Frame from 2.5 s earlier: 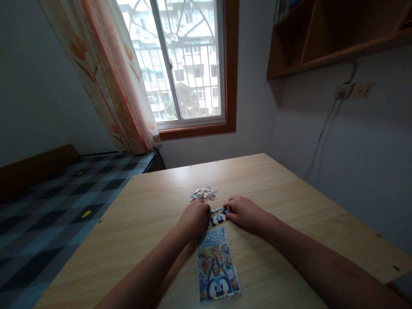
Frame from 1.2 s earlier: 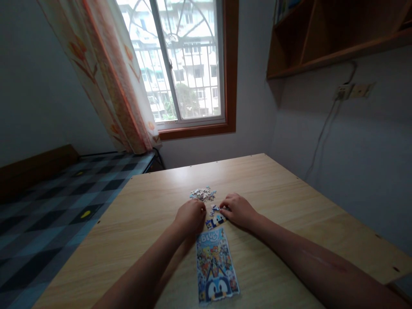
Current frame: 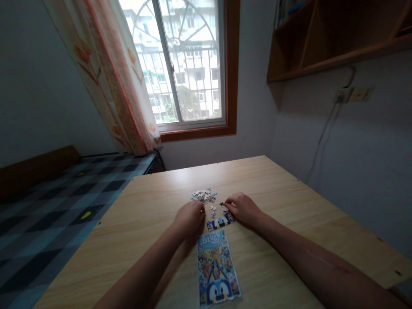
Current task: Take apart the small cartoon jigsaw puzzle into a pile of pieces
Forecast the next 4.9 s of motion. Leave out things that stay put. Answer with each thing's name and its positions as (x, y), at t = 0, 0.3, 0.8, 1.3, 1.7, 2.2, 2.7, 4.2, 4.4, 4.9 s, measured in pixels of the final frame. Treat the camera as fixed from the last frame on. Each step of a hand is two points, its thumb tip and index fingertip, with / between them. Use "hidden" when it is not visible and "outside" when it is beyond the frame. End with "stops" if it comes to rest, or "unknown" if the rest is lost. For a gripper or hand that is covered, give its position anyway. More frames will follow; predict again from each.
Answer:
small blue jigsaw piece: hidden hidden hidden (229, 196) (229, 197) (228, 197) (228, 198) (224, 199) (222, 200) (200, 191)
left hand: (202, 213)/(204, 216) (200, 213)/(202, 218) (200, 214)/(203, 218) (200, 216)/(200, 220) (200, 215)/(203, 217) (198, 217)/(199, 220) (200, 210)/(203, 212) (218, 201)/(218, 194) (221, 205)/(221, 199) (202, 191)/(203, 188)
right hand: (226, 205)/(225, 207) (233, 202)/(227, 201) (234, 197)/(229, 193) (231, 197)/(227, 197) (231, 198)/(227, 198) (230, 199)/(226, 199) (230, 199)/(226, 199) (227, 198)/(224, 198) (226, 200)/(223, 199) (223, 207)/(218, 202)

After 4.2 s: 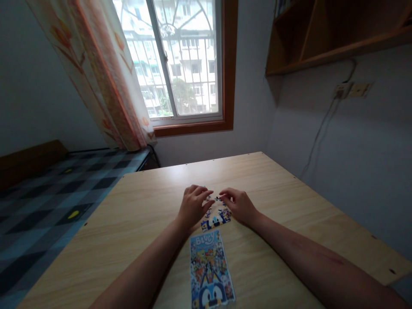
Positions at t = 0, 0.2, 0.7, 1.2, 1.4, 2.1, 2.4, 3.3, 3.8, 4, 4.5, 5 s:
pale jigsaw piece: (207, 207) (207, 207) (207, 207) (209, 206) (211, 205) (214, 202) (216, 199) (215, 199) (212, 198) (208, 194) (197, 188) hidden
small blue jigsaw piece: (218, 198) (217, 199) (194, 190) hidden hidden hidden hidden hidden hidden hidden hidden hidden
left hand: (213, 200)/(213, 193) (216, 204)/(216, 198) (196, 190)/(197, 186) (192, 189)/(194, 185) (191, 189)/(193, 185) (194, 189)/(197, 185) (195, 189)/(198, 185) (212, 201)/(213, 199) (213, 202)/(214, 199) (205, 194)/(207, 192) (196, 189)/(198, 186) (193, 188)/(196, 185)
right hand: (222, 197)/(219, 197) (221, 199)/(218, 198) (217, 206)/(212, 201) (213, 214)/(209, 216) (214, 212)/(212, 216) (216, 212)/(215, 212) (219, 207)/(216, 207) (226, 203)/(215, 201) (226, 204)/(215, 201) (228, 199)/(218, 197) (228, 196)/(222, 198) (227, 198)/(223, 197)

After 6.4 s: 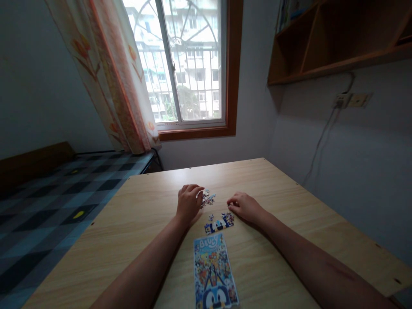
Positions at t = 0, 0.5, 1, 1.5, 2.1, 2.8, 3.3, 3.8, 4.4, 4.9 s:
dark blue jigsaw piece: (229, 206) (227, 203) (221, 202) (200, 196) hidden hidden hidden hidden hidden hidden
light blue jigsaw piece: hidden hidden hidden hidden (229, 215) (231, 212) (231, 210) (230, 209) (232, 206) (235, 208)
left hand: (201, 192)/(204, 190) (214, 201)/(215, 198) (217, 203)/(219, 200) (199, 194)/(202, 191) (209, 217)/(213, 222) (210, 215)/(213, 216) (216, 214)/(224, 214) (216, 212)/(222, 209) (218, 216)/(223, 217) (220, 214)/(226, 213)
right hand: (230, 207)/(228, 206) (226, 202)/(225, 200) (224, 202)/(221, 196) (231, 210)/(226, 209) (232, 217)/(226, 217) (235, 209)/(232, 209) (237, 208)/(229, 209) (234, 211)/(229, 208) (235, 208)/(230, 206) (239, 209)/(234, 206)

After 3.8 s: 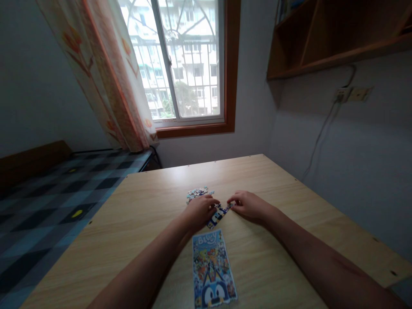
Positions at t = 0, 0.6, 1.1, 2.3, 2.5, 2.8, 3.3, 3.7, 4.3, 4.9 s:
blue and white jigsaw piece: hidden (220, 213) (221, 211) (219, 208) (219, 208) (218, 208) (218, 208) (216, 209) (214, 210) (207, 210)
left hand: (214, 209)/(220, 206) (217, 213)/(221, 214) (219, 210)/(224, 209) (217, 207)/(221, 208) (216, 208)/(219, 207) (216, 208)/(218, 207) (216, 211)/(218, 207) (215, 211)/(218, 210) (212, 212)/(213, 210) (201, 207)/(209, 202)
right hand: (233, 208)/(227, 205) (233, 205)/(229, 203) (238, 206)/(233, 203) (233, 207)/(230, 204) (233, 208)/(231, 206) (234, 208)/(231, 207) (236, 212)/(233, 210) stops

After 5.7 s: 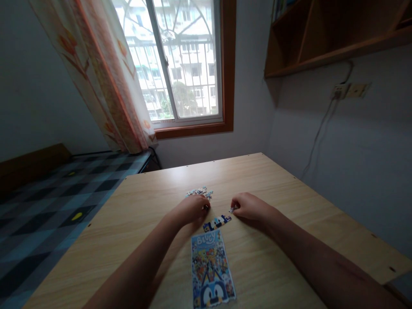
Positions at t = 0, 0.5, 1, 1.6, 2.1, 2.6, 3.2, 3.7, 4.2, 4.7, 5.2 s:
light blue jigsaw piece: (232, 209) (232, 212) (231, 211) (220, 202) (222, 199) (205, 186) hidden hidden hidden hidden hidden
blue and white jigsaw piece: (205, 208) (207, 210) (205, 208) (217, 202) (219, 200) (203, 185) hidden hidden hidden hidden hidden
left hand: (203, 211)/(209, 212) (202, 213)/(206, 214) (200, 212)/(205, 212) (220, 198)/(219, 198) (225, 200)/(222, 196) (205, 189)/(201, 183) (189, 184)/(190, 184) (206, 214)/(209, 216) (212, 215)/(215, 215) stops
right hand: (236, 213)/(231, 211) (239, 215)/(234, 214) (238, 214)/(232, 212) (220, 204)/(222, 202) (220, 199)/(226, 198) (225, 194)/(224, 193) (228, 206)/(224, 204) (226, 220)/(221, 217) (227, 218)/(224, 214) (222, 213)/(217, 212) (220, 219)/(216, 217)

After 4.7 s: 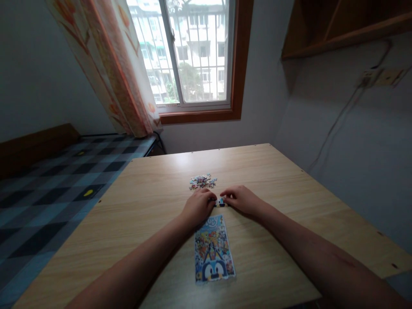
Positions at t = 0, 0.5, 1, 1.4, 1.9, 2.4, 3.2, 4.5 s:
multicolored jigsaw piece: hidden (210, 201) (201, 190) (192, 184) hidden hidden hidden hidden
left hand: (214, 202)/(217, 202) (213, 203)/(215, 202) (205, 193)/(206, 194) (194, 184)/(198, 183) (198, 189)/(197, 186) (196, 188)/(196, 188) (215, 200)/(216, 204) (195, 183)/(198, 181)
right hand: (224, 200)/(219, 198) (222, 205)/(218, 203) (222, 204)/(219, 202) (222, 204)/(220, 201) (223, 204)/(223, 202) (224, 204)/(223, 202) (219, 198)/(217, 193) (233, 187)/(222, 179)

